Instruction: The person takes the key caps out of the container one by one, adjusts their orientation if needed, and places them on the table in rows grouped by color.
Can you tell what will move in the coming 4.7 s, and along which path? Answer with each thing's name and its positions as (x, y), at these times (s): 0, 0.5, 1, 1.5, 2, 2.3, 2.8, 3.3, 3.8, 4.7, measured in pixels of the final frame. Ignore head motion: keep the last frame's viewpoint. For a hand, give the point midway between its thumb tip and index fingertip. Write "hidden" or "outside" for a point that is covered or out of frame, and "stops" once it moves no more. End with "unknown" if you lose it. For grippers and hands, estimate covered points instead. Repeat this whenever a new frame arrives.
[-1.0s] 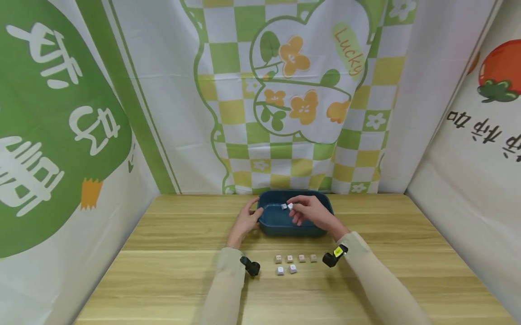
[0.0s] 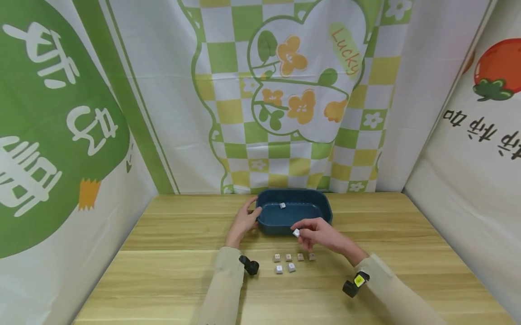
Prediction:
white key cap: (296, 233) (301, 256) (303, 266) stops
right hand: (287, 229) (290, 251) (293, 263) (293, 265) (294, 263) (295, 263) (295, 248) (288, 222) (281, 214) (278, 200)

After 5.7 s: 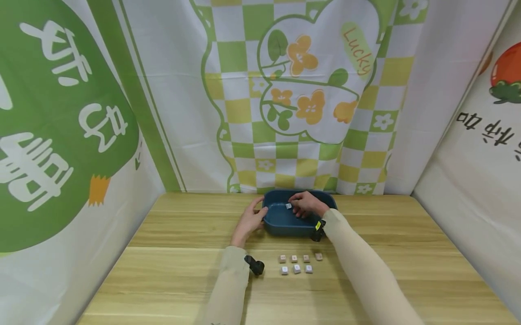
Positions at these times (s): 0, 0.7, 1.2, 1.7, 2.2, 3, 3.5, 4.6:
white key cap: (288, 206) (288, 209) (287, 210) (286, 208) (286, 205) (298, 206) (309, 216) (320, 259)
right hand: (282, 201) (280, 205) (280, 208) (279, 206) (279, 203) (290, 203) (301, 212) (311, 253)

